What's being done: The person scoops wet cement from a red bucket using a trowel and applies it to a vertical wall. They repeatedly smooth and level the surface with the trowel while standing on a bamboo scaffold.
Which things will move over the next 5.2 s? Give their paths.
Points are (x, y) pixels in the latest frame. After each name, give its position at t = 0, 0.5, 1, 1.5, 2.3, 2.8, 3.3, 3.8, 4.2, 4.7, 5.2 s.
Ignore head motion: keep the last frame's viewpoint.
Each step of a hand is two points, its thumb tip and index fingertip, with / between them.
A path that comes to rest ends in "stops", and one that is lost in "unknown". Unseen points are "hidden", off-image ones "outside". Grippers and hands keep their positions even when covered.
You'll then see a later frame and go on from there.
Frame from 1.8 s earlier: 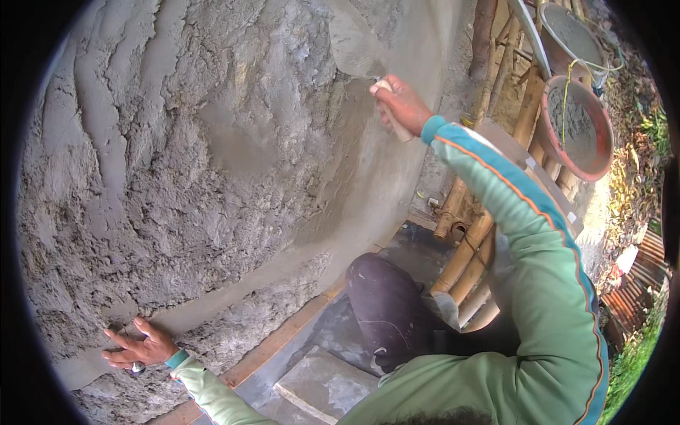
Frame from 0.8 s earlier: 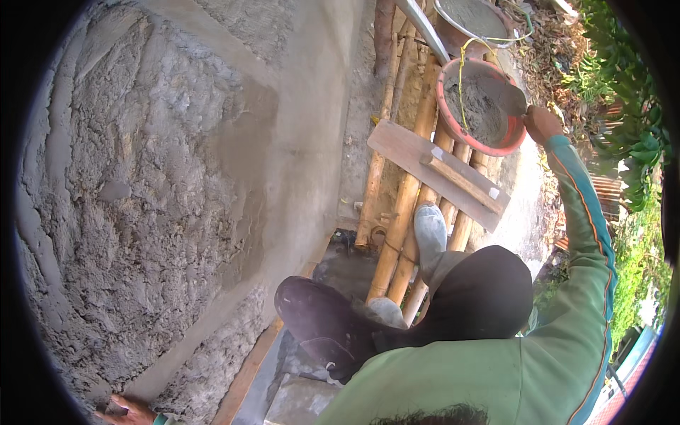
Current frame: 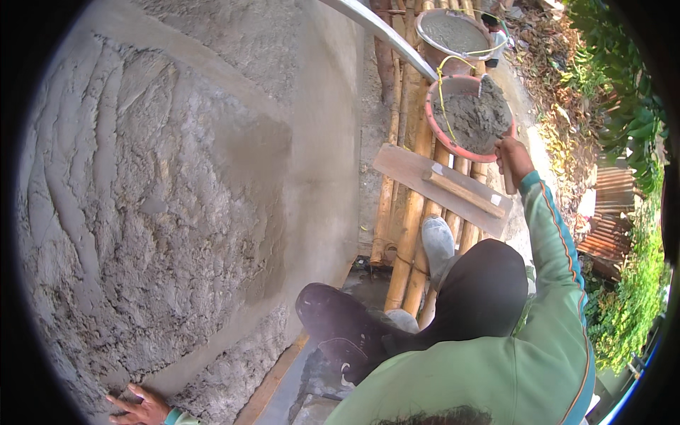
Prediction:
pointed metal trowel with wooden handle: (495, 124) (396, 98) (310, 142) (275, 155) (257, 173) (270, 214) (240, 125) (510, 116) (479, 139) (490, 136) (424, 101)
right hand: (504, 144)/(502, 146) (370, 128)/(377, 119) (302, 161)/(307, 160) (280, 174)/(276, 185) (263, 191)/(259, 204) (273, 223)/(271, 237) (254, 147)/(261, 150) (521, 133)/(528, 132) (478, 139)/(486, 149) (498, 151)/(500, 155) (412, 142)/(415, 134)

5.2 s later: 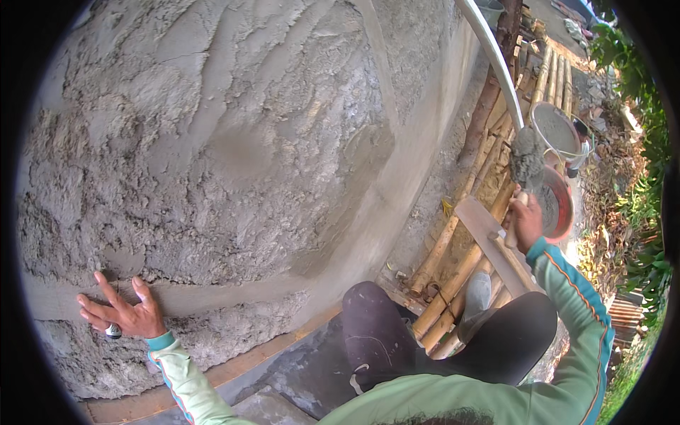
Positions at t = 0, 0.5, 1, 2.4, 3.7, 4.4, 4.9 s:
pointed metal trowel with wooden handle: (525, 172) (425, 147) (391, 133) (380, 161) (345, 197) (377, 148) (356, 184)
right hand: (506, 199)/(509, 194) (413, 151)/(412, 153) (388, 139)/(381, 142) (377, 178)/(370, 180) (349, 208)/(339, 213) (377, 159)/(372, 167) (349, 195)/(343, 202)

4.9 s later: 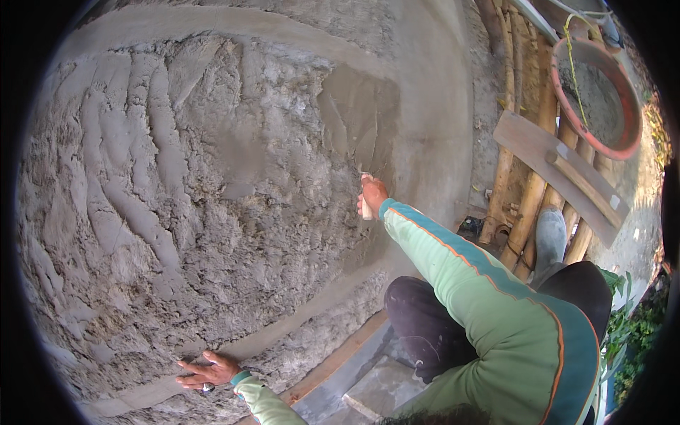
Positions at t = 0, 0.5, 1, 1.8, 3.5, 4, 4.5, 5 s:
pointed metal trowel with wooden handle: (364, 159) (364, 135) (382, 153) (384, 143) (629, 85) (597, 57) (607, 99) (604, 115)
right hand: (362, 177)/(362, 185) (375, 156)/(383, 156) (382, 168)/(383, 174) (391, 166)/(398, 165) unknown

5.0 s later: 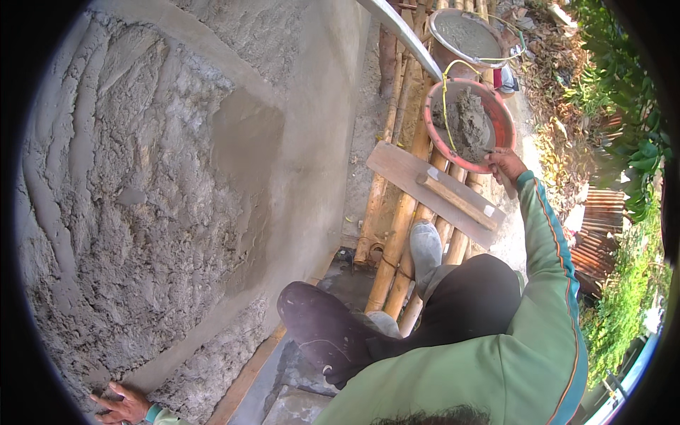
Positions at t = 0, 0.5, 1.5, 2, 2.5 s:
pointed metal trowel with wooden handle: (478, 141) (526, 137) (284, 205) (252, 230) (248, 214)
right hand: (487, 156)/(489, 160) (533, 161)/(525, 161) (291, 229)/(293, 231) (254, 248)/(254, 253) (252, 225)/(245, 237)

